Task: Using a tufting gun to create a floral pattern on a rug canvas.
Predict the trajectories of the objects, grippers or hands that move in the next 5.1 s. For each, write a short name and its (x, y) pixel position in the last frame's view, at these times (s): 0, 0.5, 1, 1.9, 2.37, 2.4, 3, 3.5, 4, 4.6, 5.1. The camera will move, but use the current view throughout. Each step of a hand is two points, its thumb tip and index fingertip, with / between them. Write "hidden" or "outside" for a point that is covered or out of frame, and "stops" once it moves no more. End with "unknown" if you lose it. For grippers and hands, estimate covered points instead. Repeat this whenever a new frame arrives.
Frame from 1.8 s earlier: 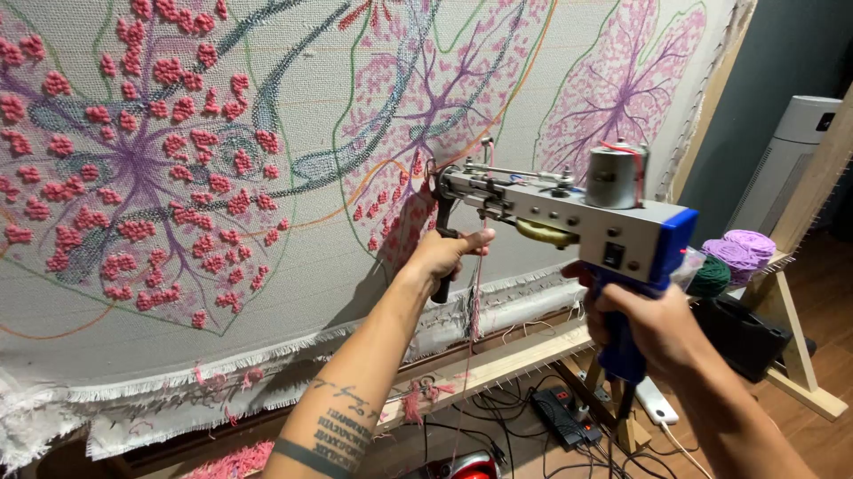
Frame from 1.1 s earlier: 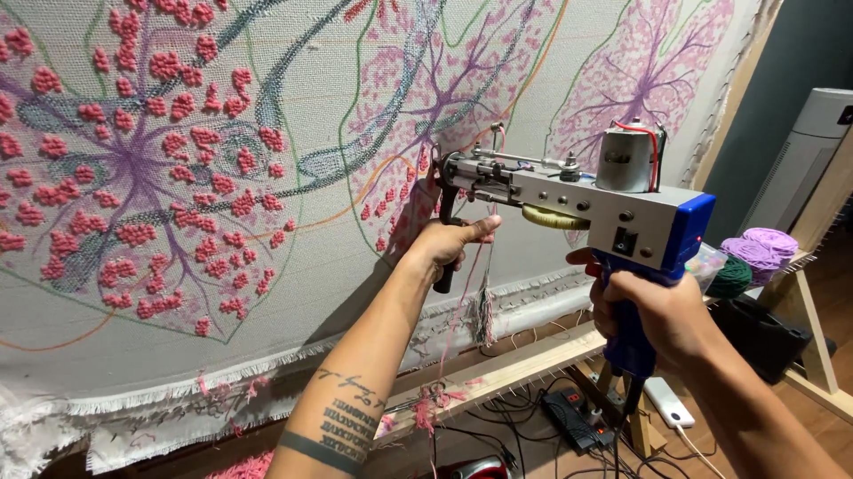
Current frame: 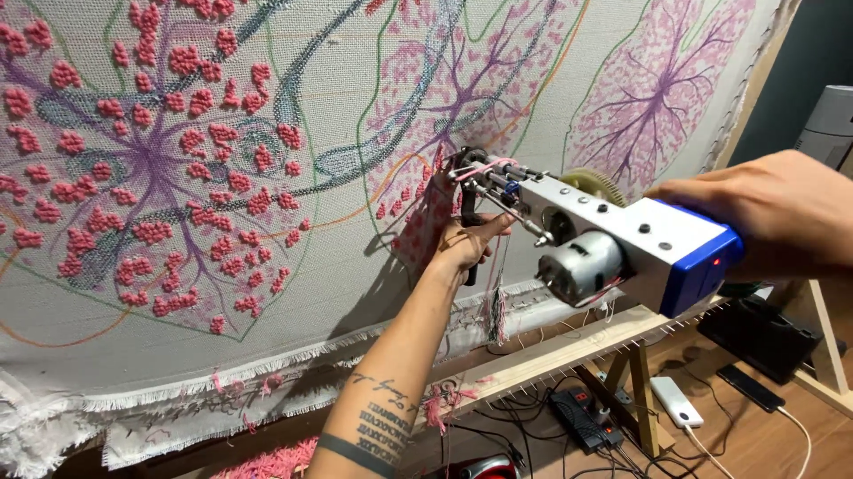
silver and blue tufting gun: (620, 237) (608, 243) (639, 229) (629, 226) (620, 233) (624, 231) (648, 212) (627, 219) (639, 217) (674, 220) (740, 265)
left hand: (513, 214)/(503, 230) (505, 223)/(497, 241) (510, 232)/(487, 247) (520, 219)/(489, 241) (508, 217)/(492, 232) (510, 218)/(487, 238) (516, 217)/(492, 234) (518, 211)/(490, 199) (508, 208)/(497, 224) (526, 225)/(531, 216) (569, 249)/(585, 251)
right hand: (702, 273)/(639, 196) (689, 290)/(640, 214) (620, 306)/(602, 292) (648, 290)/(652, 276) (637, 303)/(640, 277) (632, 304)/(630, 274) (641, 284)/(606, 270) (644, 298)/(631, 279) (640, 294)/(624, 276) (677, 315)/(654, 273) (756, 360)/(708, 325)

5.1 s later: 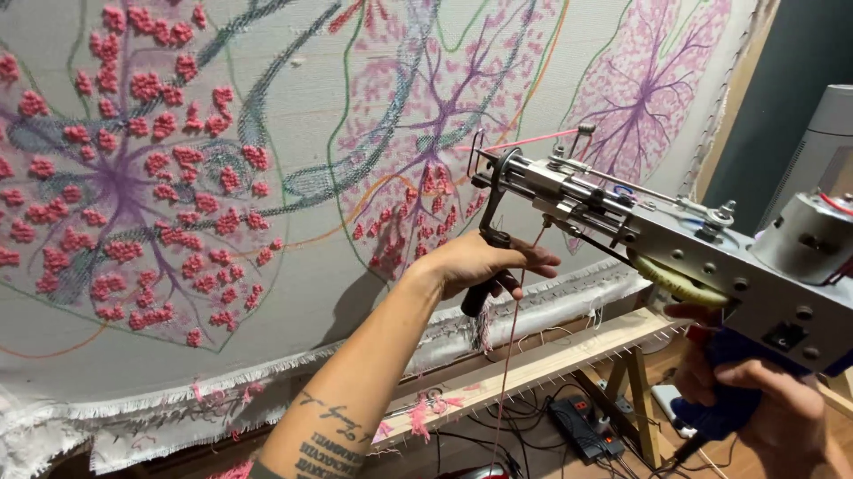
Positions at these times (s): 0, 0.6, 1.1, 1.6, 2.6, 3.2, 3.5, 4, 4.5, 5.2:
silver and blue tufting gun: (713, 273) (685, 276) (695, 275) (704, 278) (700, 276) (630, 310) (632, 311) (631, 313) (629, 309) (633, 301)
left hand: (534, 257)/(554, 258) (455, 189)/(429, 178) (466, 214)/(457, 215) (453, 188)/(442, 192) (462, 227)/(445, 156) (514, 318)/(509, 303) (498, 327)/(518, 312) (503, 328)/(504, 329) (503, 307)/(505, 309) (471, 294)/(461, 317)
right hand: (732, 372)/(686, 334) (692, 363)/(650, 325) (692, 362)/(647, 318) (703, 366)/(652, 320) (706, 368)/(655, 323) (668, 377)/(615, 354) (662, 371)/(613, 346) (661, 375)/(612, 354) (655, 374)/(609, 356) (642, 365)/(630, 378)

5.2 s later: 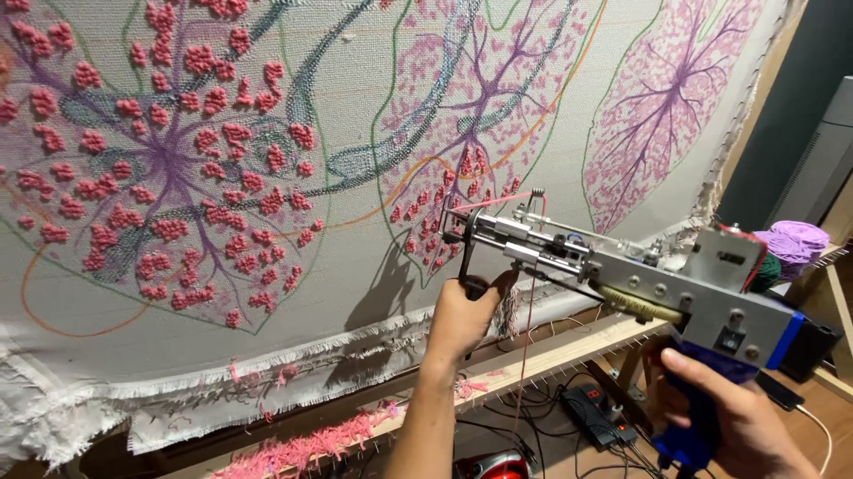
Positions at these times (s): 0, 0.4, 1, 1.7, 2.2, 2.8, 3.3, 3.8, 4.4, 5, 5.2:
silver and blue tufting gun: (666, 295) (667, 279) (657, 269) (585, 232) (635, 231) (714, 250) (684, 249) (659, 254) (683, 260) (635, 241) (595, 230)
left hand: (499, 287)/(489, 310) (470, 261)/(474, 291) (459, 255)/(471, 277) (431, 236)/(433, 230) (476, 246)/(486, 222) (528, 274)/(526, 278) (515, 293)/(516, 295) (515, 274)/(509, 269) (523, 283)/(510, 268) (503, 258)/(497, 255) (487, 244)/(480, 243)
right hand: (673, 359)/(659, 372) (679, 350)/(665, 355) (657, 342)/(639, 329) (581, 303)/(570, 294) (639, 315)/(617, 296) (724, 334)/(712, 349) (698, 339)/(679, 339) (665, 339)/(650, 332) (691, 345)/(700, 376) (639, 325)/(621, 316) (585, 312)/(573, 302)

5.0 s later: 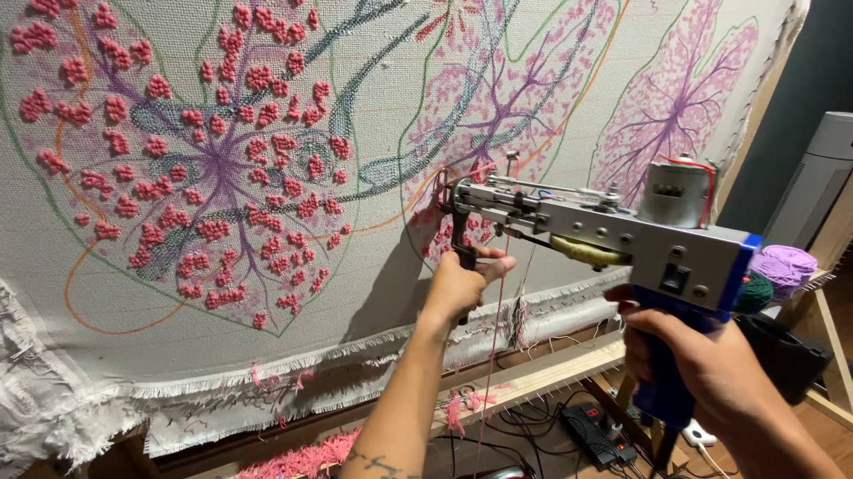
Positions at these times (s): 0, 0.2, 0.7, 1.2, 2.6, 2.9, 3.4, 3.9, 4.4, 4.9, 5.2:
silver and blue tufting gun: (629, 243) (594, 234) (589, 220) (661, 240) (684, 260) (671, 254) (590, 236) (591, 224) (643, 236) (709, 268) (697, 263)
left hand: (511, 262)/(504, 260) (495, 249)/(488, 249) (492, 237)/(486, 233) (512, 250)/(522, 256) (524, 286)/(534, 291) (531, 273)/(529, 280) (496, 244)/(489, 250) (493, 233)/(489, 230) (511, 250)/(520, 251) (542, 264)/(546, 263) (467, 192)/(435, 193)
right hand: (635, 314)/(619, 309) (588, 302)/(577, 296) (584, 282)/(573, 278) (673, 320)/(650, 305) (704, 338)/(713, 360) (685, 328)/(681, 340) (583, 305)/(570, 297) (582, 289)/(572, 284) (655, 316)/(654, 324) (713, 347)/(674, 333) (696, 331)/(654, 315)

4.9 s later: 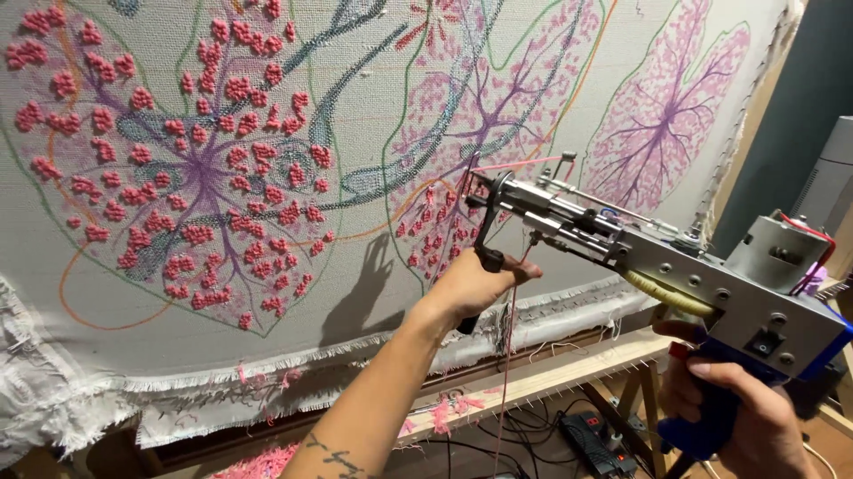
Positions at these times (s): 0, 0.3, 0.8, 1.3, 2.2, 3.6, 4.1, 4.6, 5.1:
silver and blue tufting gun: (700, 283) (690, 277) (692, 274) (707, 287) (684, 326) (683, 330) (701, 327) (727, 320) (725, 290)
left hand: (530, 273)/(536, 272) (456, 201)/(426, 200) (437, 195)/(433, 200) (490, 248)/(461, 240) (551, 320)/(555, 322) (544, 343)/(536, 339) (575, 337)/(557, 321) (576, 300)/(564, 294) (563, 277)/(555, 291)
right hand: (702, 364)/(665, 347) (685, 347)/(645, 328) (685, 339)/(645, 316) (705, 354)/(659, 329) (699, 388)/(670, 378) (705, 394)/(675, 380) (718, 397)/(683, 383) (735, 390)/(711, 374) (738, 358)/(715, 348)

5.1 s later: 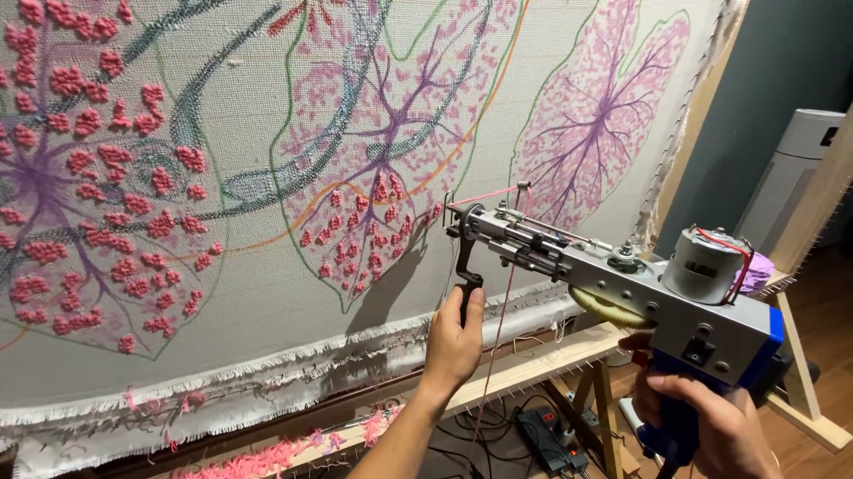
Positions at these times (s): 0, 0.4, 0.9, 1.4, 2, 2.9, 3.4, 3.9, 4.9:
silver and blue tufting gun: (646, 303) (631, 287) (567, 256) (577, 249) (681, 284) (633, 275) (556, 263) (560, 251) (698, 272)
left hand: (478, 292)/(475, 306) (469, 287)/(468, 304) (441, 255)/(444, 272) (443, 249)/(447, 262) (517, 299)/(527, 303) (498, 301)/(507, 299) (475, 259)/(471, 256) (472, 248)/(465, 237) (521, 298)/(517, 298)
right hand: (660, 377)/(642, 364) (645, 363)/(633, 358) (561, 323)/(553, 313) (578, 315)/(576, 318) (694, 373)/(705, 386) (648, 353)/(643, 360) (551, 333)/(553, 320) (551, 318)/(548, 305) (718, 363)/(693, 350)

